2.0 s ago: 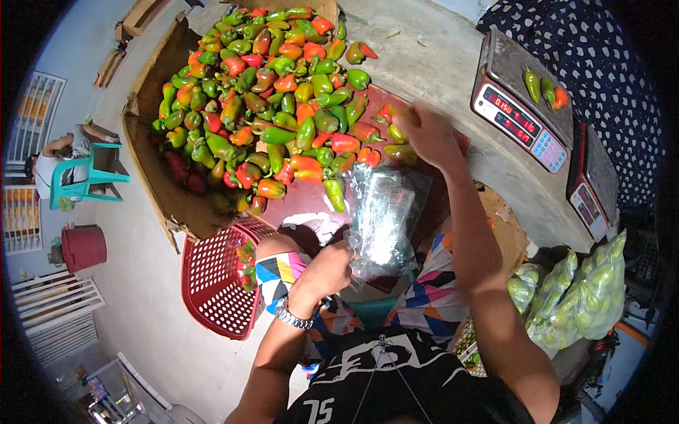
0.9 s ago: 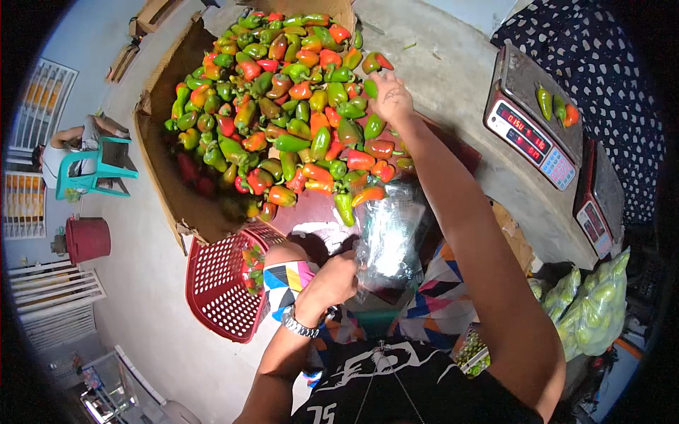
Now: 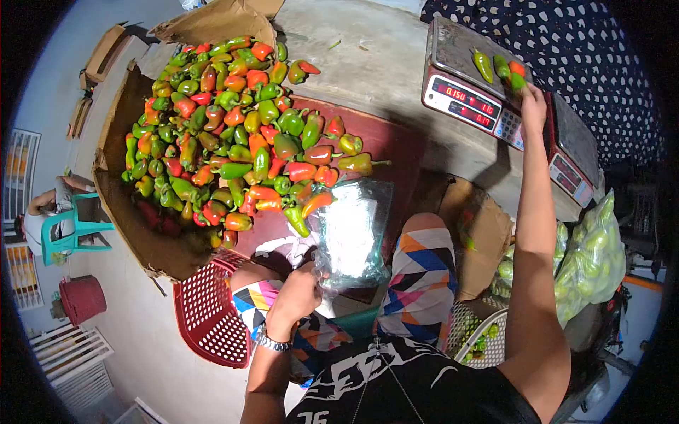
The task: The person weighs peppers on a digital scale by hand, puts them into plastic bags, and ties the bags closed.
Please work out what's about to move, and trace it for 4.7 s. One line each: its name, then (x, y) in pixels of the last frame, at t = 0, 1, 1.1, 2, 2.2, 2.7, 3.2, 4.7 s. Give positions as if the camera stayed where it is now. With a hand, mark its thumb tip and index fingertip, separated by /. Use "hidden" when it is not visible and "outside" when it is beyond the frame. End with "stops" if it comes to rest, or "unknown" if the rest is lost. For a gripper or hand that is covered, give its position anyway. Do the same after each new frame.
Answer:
dark olive-green pepper: (501, 67) (501, 67) (501, 67) (501, 67) (501, 67) (502, 67) (482, 91) (280, 169)
plump bright-green pepper: (517, 83) (521, 96) stops
right hand: (521, 84)/(522, 82) (537, 103)/(546, 106) (529, 125)/(532, 125) (513, 86)/(516, 86) (511, 74)/(517, 71) (510, 72)/(518, 70) (489, 105)/(482, 112) (337, 140)/(340, 140)

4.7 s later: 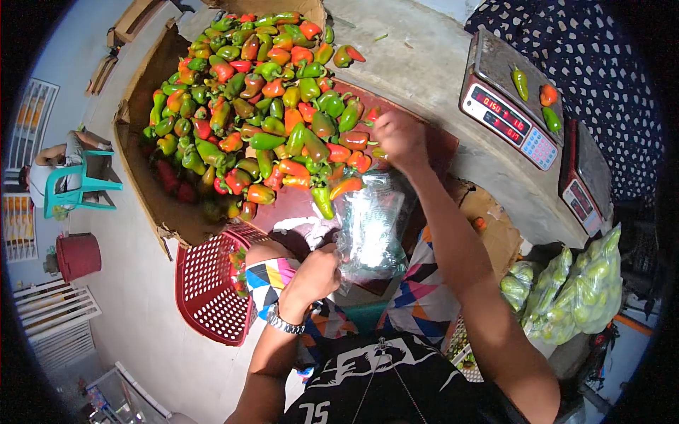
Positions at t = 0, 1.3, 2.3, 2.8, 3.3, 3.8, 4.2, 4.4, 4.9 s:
long light-green pepper: (520, 83) (520, 83) (520, 83) (520, 83) (520, 83) (520, 83) (520, 83) (520, 83) (510, 69)
slender orange pepper: (346, 187) (536, 93) (534, 100) (534, 100) (534, 100) (534, 100) (534, 100) (534, 100) (527, 88)
right hand: (379, 128)/(382, 128) (535, 99)/(546, 100) (432, 188)/(442, 195) (564, 138)/(567, 150) (566, 106)/(574, 116) (557, 109)/(568, 118) (532, 98)/(551, 101) (525, 91)/(547, 95) (502, 72)/(527, 69)

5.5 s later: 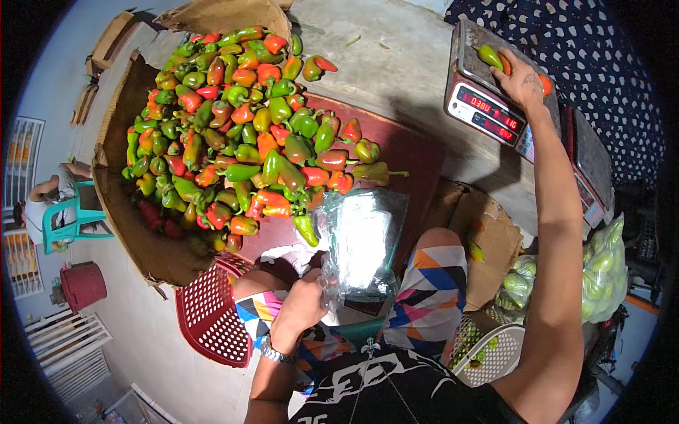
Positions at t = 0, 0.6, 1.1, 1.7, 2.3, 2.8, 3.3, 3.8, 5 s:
long light-green pepper: (490, 56) (493, 65) (376, 355) (350, 330) (350, 274) (350, 293) (319, 292) (322, 288) hidden
plump bright-green pepper: hidden (509, 112) (414, 382) (383, 357) (369, 319) (353, 312) hidden hidden hidden
slender orange pepper: (505, 65) (513, 79) (473, 190) (372, 340) (368, 292) hidden hidden hidden hidden
clear plastic bag: (354, 251) (350, 256) (359, 293) (358, 290) (354, 293) (352, 285) (322, 291) (329, 303) (328, 261)
left hand: (330, 300)/(334, 283) (315, 289)/(318, 268) (332, 311)/(324, 264) (331, 341)/(336, 312) (347, 340)/(354, 313) (337, 335)/(336, 300) (342, 340)/(352, 305) (296, 317)/(322, 293) (281, 230)/(281, 181)
right hand: (494, 68)/(501, 52) (493, 81)/(493, 64) (392, 375)/(365, 367) (355, 338)/(349, 352) (359, 298)/(351, 285) (342, 319)/(340, 289) (318, 300)/(325, 269) (353, 289)/(361, 273) (376, 268)/(361, 239)

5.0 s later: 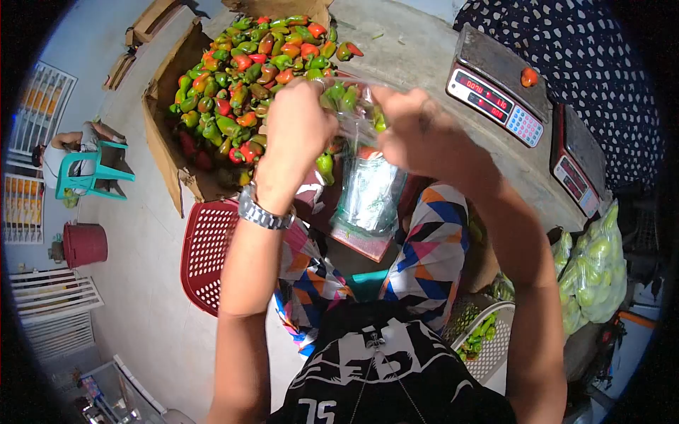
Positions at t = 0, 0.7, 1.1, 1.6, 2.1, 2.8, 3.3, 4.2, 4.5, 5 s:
round red-orange pepper: (529, 77) (531, 76) (493, 54) (364, 120) (347, 145) (321, 182) (336, 187) (366, 242) (377, 236) (370, 246)
plump bright-green pepper: hidden hidden hidden hidden hidden hidden hidden (409, 243) (422, 255) (389, 279)
slender orange pepper: hidden hidden hidden hidden hidden (319, 196) (341, 211) hidden hidden (341, 256)
clear plastic bag: (353, 125) (368, 108) (352, 98) (351, 124) (361, 140) (349, 148) (334, 164) (323, 187) (348, 191) (377, 223)
left hand: (323, 106)/(329, 77) (330, 129)/(342, 94) (319, 128)/(331, 83) (340, 146)/(354, 101) (349, 147)/(354, 117) (306, 117)/(348, 62) (358, 197)/(360, 163) (374, 207)/(375, 189) (390, 174)/(384, 170) (362, 196)/(364, 223)
right hand: (386, 126)/(377, 92) (521, 71)/(534, 66) (486, 36)/(481, 52) (364, 101)/(344, 107) (336, 157)/(333, 144) (315, 167)/(313, 154) (338, 166)/(333, 160) (320, 214)/(295, 177) (343, 214)/(292, 181) (377, 71)/(395, 146)

